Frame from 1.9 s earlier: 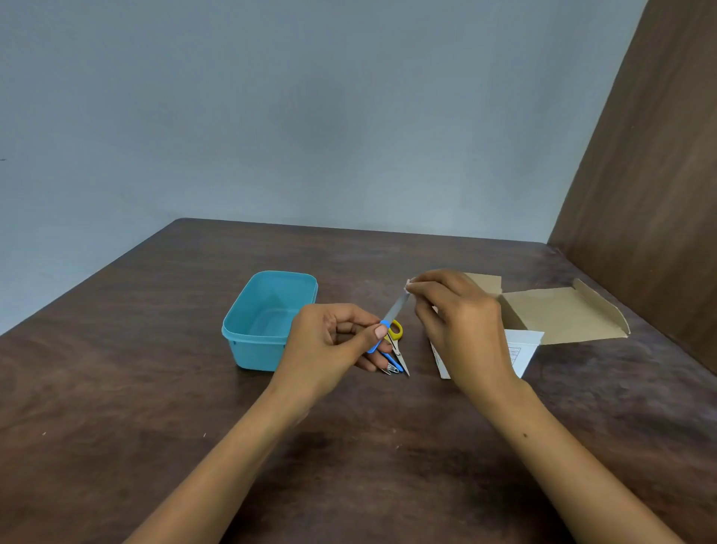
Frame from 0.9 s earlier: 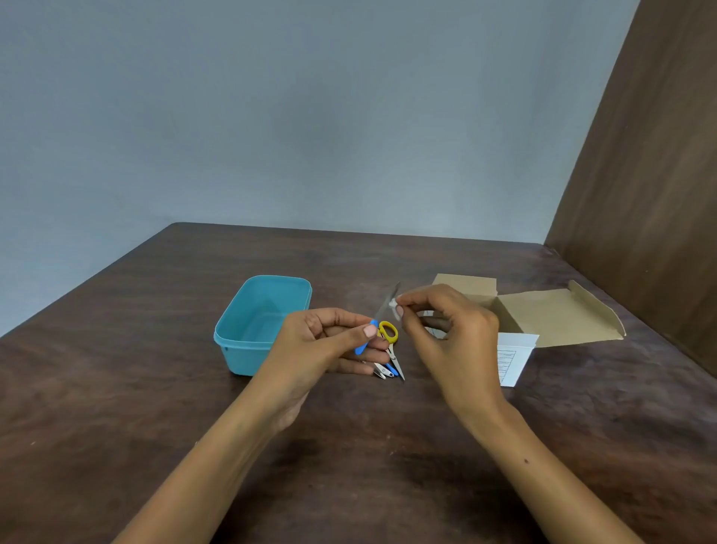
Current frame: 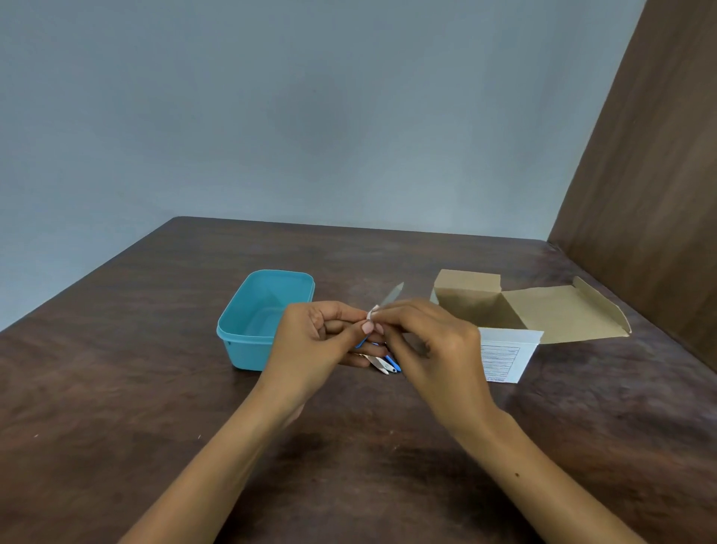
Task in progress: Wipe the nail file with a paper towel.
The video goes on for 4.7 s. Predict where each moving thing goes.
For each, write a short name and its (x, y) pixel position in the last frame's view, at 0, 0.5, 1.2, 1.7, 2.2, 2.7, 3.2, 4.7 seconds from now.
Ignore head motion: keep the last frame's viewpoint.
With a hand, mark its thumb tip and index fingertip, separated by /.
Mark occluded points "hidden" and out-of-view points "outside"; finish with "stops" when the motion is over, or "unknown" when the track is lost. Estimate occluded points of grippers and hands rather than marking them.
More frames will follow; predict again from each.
metal nail file with blue handle: (379, 310) (381, 316) (384, 320) (380, 308) (373, 295) (381, 299) (380, 296) (389, 300)
small white paper towel piece: (373, 313) (385, 303) (395, 298) (410, 291) (416, 281) (389, 301) (388, 297) (422, 271)
left hand: (372, 325)/(378, 324) (372, 325)/(381, 321) (377, 329)/(384, 327) (372, 319)/(379, 315) (367, 306)/(373, 303) (372, 312)/(380, 308) (370, 308)/(374, 307) (371, 316)/(376, 314)
right hand: (384, 324)/(376, 318) (401, 310)/(394, 308) (409, 302)/(401, 301) (420, 285)/(419, 279) (412, 285)/(415, 273) (391, 296)/(407, 277) (391, 296)/(407, 277) (426, 276)/(455, 261)

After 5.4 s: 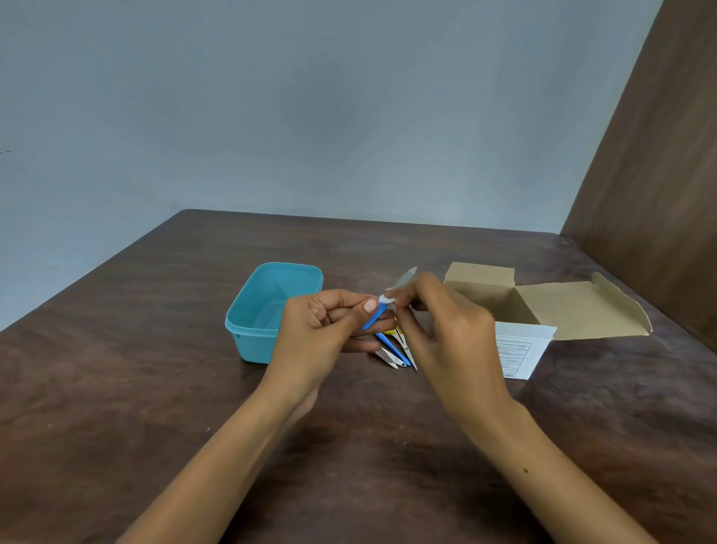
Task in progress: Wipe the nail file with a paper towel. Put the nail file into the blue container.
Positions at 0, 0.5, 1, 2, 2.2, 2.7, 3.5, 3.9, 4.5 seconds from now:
metal nail file with blue handle: (389, 297) (390, 298) (390, 293) (396, 312) (392, 310) (388, 311) (300, 267) (298, 295) hidden
small white paper towel piece: (387, 299) (386, 301) (378, 303) (419, 286) (419, 279) (394, 292) (383, 310) (375, 320) (409, 303)
left hand: (376, 303)/(385, 302) (374, 304)/(391, 298) (360, 293)/(390, 299) (394, 316)/(393, 327) (391, 310)/(392, 323) (387, 310)/(387, 318) (298, 265)/(296, 273) (296, 284)/(288, 294) (373, 288)/(375, 286)
right hand: (399, 301)/(400, 302) (402, 308)/(408, 314) (385, 315)/(393, 311) (428, 287)/(425, 278) (427, 302)/(411, 286) (410, 313)/(397, 295) (386, 308)/(388, 304) (380, 316)/(378, 315) (412, 295)/(415, 298)

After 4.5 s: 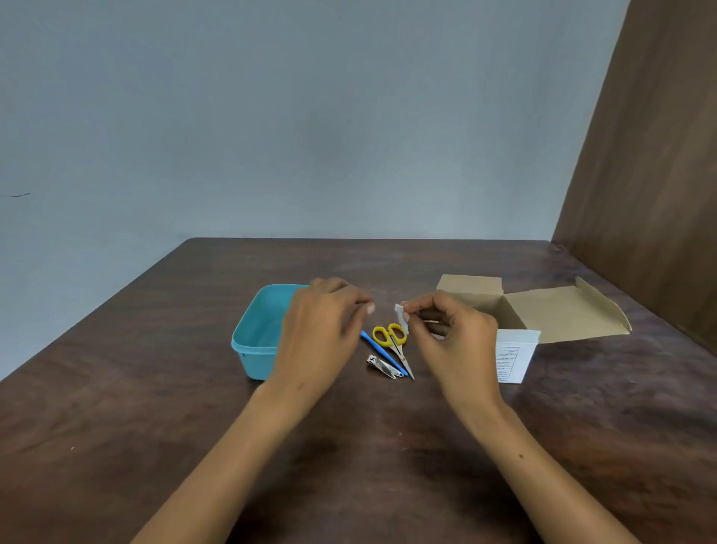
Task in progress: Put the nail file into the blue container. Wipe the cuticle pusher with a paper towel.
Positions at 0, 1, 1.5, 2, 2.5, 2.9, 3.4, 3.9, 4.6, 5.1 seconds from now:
small white paper towel piece: (401, 315) (409, 319) (412, 319) (425, 302) (405, 313) (396, 314) (390, 313) (396, 312) (393, 297) (387, 316)
blue cuticle pusher: (382, 352) (382, 352) (396, 372) (403, 324) (391, 336) (385, 331) (373, 320) (383, 315) (398, 279) (402, 284)
left hand: (367, 303)/(368, 301) (373, 351)/(403, 342) (384, 356)/(396, 353) (394, 331)/(392, 324) (392, 332)/(397, 325) (394, 340)/(392, 318) (384, 334)/(361, 318) (392, 332)/(371, 316) (389, 336)/(373, 330) (385, 335)/(346, 320)
right hand: (403, 308)/(406, 311) (411, 309)/(416, 311) (414, 310)/(416, 311) (433, 298)/(438, 294) (408, 316)/(412, 318) (404, 324)/(401, 316) (391, 322)/(397, 313) (395, 313)/(428, 302) (393, 304)/(433, 285) (388, 323)/(424, 295)

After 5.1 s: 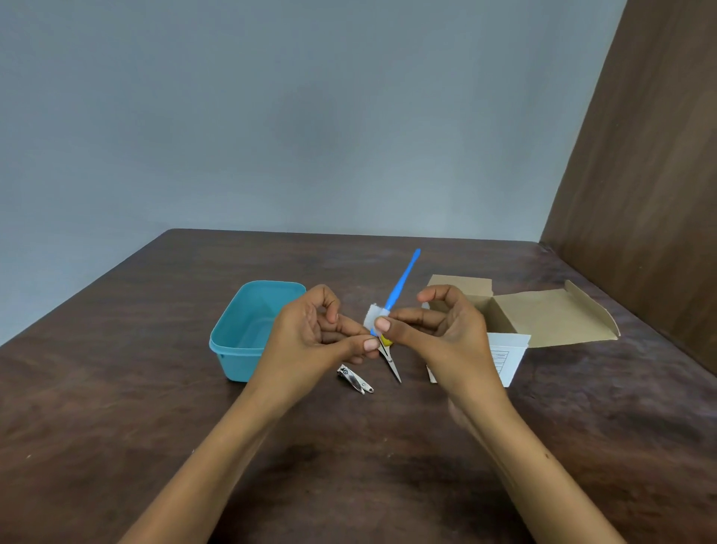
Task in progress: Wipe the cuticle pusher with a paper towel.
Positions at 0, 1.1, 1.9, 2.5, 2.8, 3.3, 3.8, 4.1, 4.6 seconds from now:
small white paper towel piece: (375, 319) (377, 315) (374, 318) (378, 306) (378, 310) (391, 301) (407, 289) (389, 301) (397, 294)
left hand: (372, 338)/(332, 322) (368, 345)/(323, 322) (372, 344)/(326, 321) (367, 338)/(349, 323) (381, 338)/(381, 328) (391, 342)/(382, 327) (377, 333)/(375, 330) (373, 332)/(376, 329) (375, 338)/(385, 336)
right hand: (376, 325)/(415, 297) (376, 322)/(415, 295) (374, 326)/(405, 292) (385, 318)/(401, 288) (377, 322)/(413, 295) (392, 306)/(434, 287) (404, 295)/(450, 281) (386, 313)/(426, 289) (401, 305)/(436, 283)

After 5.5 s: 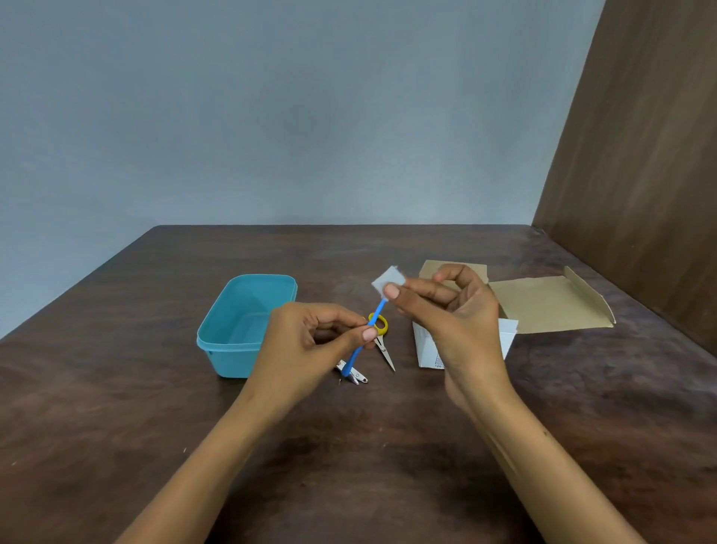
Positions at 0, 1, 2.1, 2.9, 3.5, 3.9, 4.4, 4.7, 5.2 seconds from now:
small white paper towel piece: (389, 280) (385, 286) (381, 283) (408, 269) (363, 333) (354, 336) (356, 336) (357, 335) (366, 328)
blue cuticle pusher: (370, 326) (362, 330) (358, 328) (358, 331) (328, 288) (330, 290) (331, 290) (335, 287) (313, 282)
left hand: (374, 332)/(378, 327) (366, 318)/(384, 328) (365, 314)/(386, 334) (362, 319)/(380, 325) (322, 280)/(338, 275) (322, 280)/(338, 276) (326, 284)/(341, 278) (339, 292)/(348, 280) (320, 281)/(321, 270)
right hand: (386, 289)/(431, 274) (393, 295)/(422, 274) (392, 293)/(418, 278) (413, 275)/(438, 269) (365, 332)/(379, 322) (364, 335)/(369, 319) (354, 337)/(375, 318) (352, 336)/(384, 317) (365, 329)/(399, 309)

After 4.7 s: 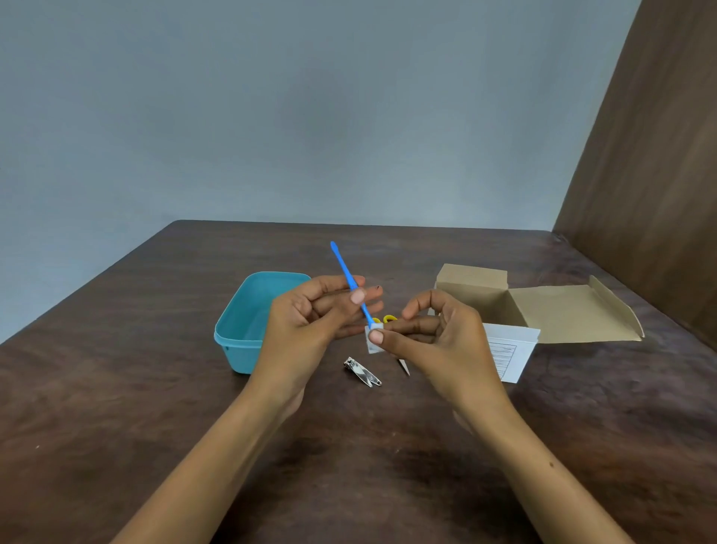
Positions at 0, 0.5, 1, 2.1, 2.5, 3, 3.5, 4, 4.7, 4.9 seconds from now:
small white paper towel piece: (374, 338) (384, 330) (381, 326) (380, 337) (380, 330) (389, 332) (375, 330) (379, 335) (374, 325) (367, 332)
blue cuticle pusher: (354, 288) (332, 282) (341, 286) (346, 291) (340, 288) (338, 285) (339, 287) (343, 290) (277, 252) (270, 268)
left hand: (358, 293)/(367, 281) (339, 281)/(340, 270) (348, 285)/(351, 275) (354, 293)/(356, 283) (349, 289)/(351, 279) (343, 284)/(347, 275) (346, 285)/(348, 277) (348, 288)/(351, 279) (288, 250)/(285, 250) (282, 268)/(270, 264)
right hand: (369, 338)/(402, 320) (382, 332)/(418, 313) (382, 330)/(414, 310) (373, 335)/(413, 314) (376, 328)/(418, 312) (383, 330)/(422, 311) (382, 328)/(376, 316) (381, 333)/(378, 324) (381, 319)/(377, 314) (374, 326)/(368, 323)

